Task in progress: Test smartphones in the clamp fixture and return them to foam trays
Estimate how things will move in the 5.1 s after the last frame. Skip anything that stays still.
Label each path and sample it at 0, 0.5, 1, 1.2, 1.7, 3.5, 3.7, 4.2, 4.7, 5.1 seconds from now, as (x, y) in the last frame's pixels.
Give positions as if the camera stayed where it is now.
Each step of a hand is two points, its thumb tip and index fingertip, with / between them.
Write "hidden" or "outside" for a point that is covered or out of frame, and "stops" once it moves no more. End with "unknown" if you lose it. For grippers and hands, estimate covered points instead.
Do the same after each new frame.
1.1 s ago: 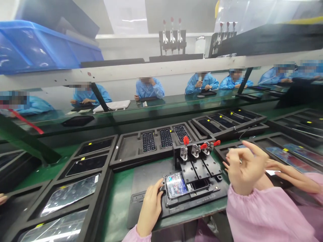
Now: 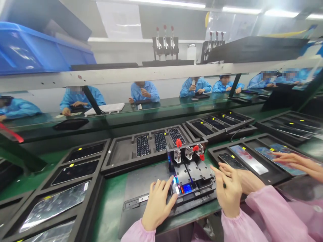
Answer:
smartphone with protective film: (191, 187) (191, 187) (191, 187) (191, 187) (191, 187) (162, 193) (137, 201) (131, 204) stops
black sliding phone carriage: (192, 192) (192, 192) (192, 192) (192, 192) (192, 192) (165, 197) (140, 206) stops
left hand: (173, 194)/(174, 178) (164, 193)/(170, 178) (164, 193)/(168, 178) (164, 192)/(167, 177) (164, 192)/(166, 177) (135, 201)/(141, 183) (105, 215)/(112, 194) (101, 221)/(106, 200) (104, 218)/(106, 202) (113, 211)/(116, 202)
right hand: (218, 174)/(213, 166) (214, 183)/(212, 179) (214, 183)/(212, 179) (214, 182)/(212, 180) (212, 179)/(211, 176) (217, 190)/(217, 188) (175, 211)/(173, 208) (152, 192)/(151, 194) (155, 191)/(152, 178) (154, 191)/(151, 179)

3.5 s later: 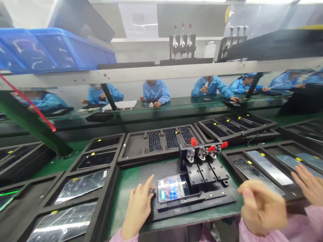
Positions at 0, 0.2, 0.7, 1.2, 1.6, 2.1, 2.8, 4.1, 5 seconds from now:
smartphone with protective film: (175, 188) (151, 192) (148, 194) (148, 194) (150, 193) (151, 193) (149, 195) hidden (135, 145)
smartphone with protective film: (154, 142) (154, 142) (154, 142) (154, 142) (154, 142) (154, 142) (154, 142) (154, 142) (146, 154)
black sliding phone carriage: (177, 193) (152, 197) stops
left hand: (147, 192)/(154, 176) (121, 201)/(127, 182) (118, 205)/(122, 187) (121, 203)/(122, 189) (129, 198)/(131, 190) (138, 182)/(141, 185) (160, 175)/(163, 172) outside outside/(28, 227)
right hand: (235, 193)/(234, 191) (188, 207)/(186, 204) (164, 186)/(163, 188) (167, 186)/(163, 173) (166, 186)/(162, 174) (167, 182)/(166, 172) (173, 188)/(171, 182) unknown

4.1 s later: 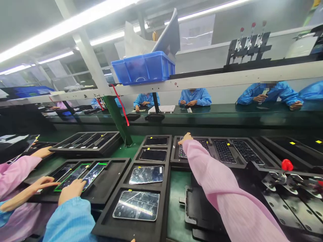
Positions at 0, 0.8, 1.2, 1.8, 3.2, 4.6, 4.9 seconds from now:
smartphone with protective film: (203, 146) (203, 159) (202, 170) (207, 207) (219, 208) (250, 214) (250, 214)
black sliding phone carriage: (208, 208) (208, 208) (208, 208) (208, 208) (208, 208) (250, 220) (250, 220)
red-handled toggle clamp: (281, 174) (281, 174) (281, 174) (281, 174) (281, 174) (270, 181) (270, 181)
left hand: (92, 183)/(103, 183) (133, 215)/(136, 196) unknown

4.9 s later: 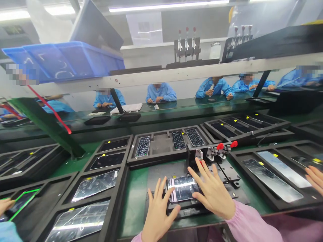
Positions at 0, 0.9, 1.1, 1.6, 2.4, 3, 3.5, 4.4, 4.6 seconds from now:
left hand: (175, 204)/(175, 187) (174, 210)/(174, 193) (175, 205)/(171, 183) (176, 202)/(172, 182) (165, 198)/(160, 180) (163, 196)/(158, 180) (164, 197)/(159, 181) (167, 201)/(164, 183) (168, 203)/(165, 184)
right hand: (192, 193)/(191, 168) (216, 196)/(210, 189) (217, 199)/(211, 193) (219, 202)/(212, 197) (224, 199)/(238, 222) (221, 189)/(233, 208) (207, 169)/(211, 171) (201, 165)/(209, 170) (200, 165)/(208, 171)

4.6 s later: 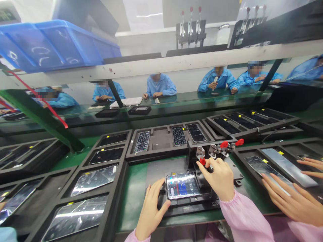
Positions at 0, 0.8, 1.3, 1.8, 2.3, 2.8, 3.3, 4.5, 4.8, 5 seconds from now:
smartphone with protective film: (186, 186) (197, 184) (205, 183) (199, 183) stops
black sliding phone carriage: (187, 190) (198, 188) (206, 188) (201, 188) stops
red-handled toggle clamp: (201, 157) (202, 145) stops
red-handled toggle clamp: (218, 148) (218, 148) (220, 147) (220, 156) (215, 154) stops
left hand: (166, 200)/(164, 181) (171, 188)/(173, 177) (176, 187)/(179, 174) (170, 189)/(170, 174) (185, 198)/(182, 176) (173, 190)/(171, 173) (169, 190)/(168, 176) stops
right hand: (201, 163)/(209, 169) (230, 149)/(232, 151) (228, 147)/(226, 139) (229, 166)/(224, 163) (226, 172)/(222, 166) (230, 168)/(229, 167) (223, 167)/(224, 165) (217, 162)/(222, 166) stops

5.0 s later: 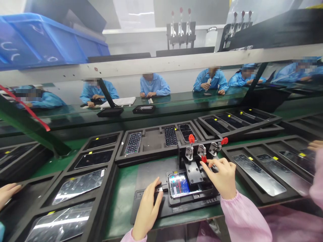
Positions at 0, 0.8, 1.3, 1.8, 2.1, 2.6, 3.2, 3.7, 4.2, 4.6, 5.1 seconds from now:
smartphone with protective film: (187, 184) (197, 183) (200, 183) (200, 183) (200, 183) (200, 183) (200, 183) (200, 183) (200, 183) (172, 186) (165, 188)
black sliding phone carriage: (189, 188) (198, 188) (201, 187) (201, 187) (201, 187) (201, 187) (201, 187) (201, 187) (201, 187) (173, 191) (166, 193)
red-handled toggle clamp: (218, 145) (219, 144) (215, 151) (215, 152) (215, 152) (215, 152) (215, 152) (215, 152) (220, 147) stops
left hand: (159, 192)/(159, 179) (170, 187)/(170, 178) (174, 187)/(172, 173) (187, 193)/(182, 172) (177, 187)/(177, 171) (173, 187)/(177, 173) (173, 187)/(178, 173) (173, 186)/(179, 173) (173, 186)/(179, 174) (142, 193)/(147, 177) (147, 182)/(148, 173)
right hand: (204, 162)/(211, 168) (227, 146)/(228, 141) (220, 170)/(217, 160) (228, 174)/(221, 164) (228, 171)/(224, 166) (223, 166)/(223, 163) (221, 165)/(222, 162) (218, 163)/(221, 159) (235, 164)/(232, 165) (236, 189)/(241, 188) (203, 203)/(201, 203)

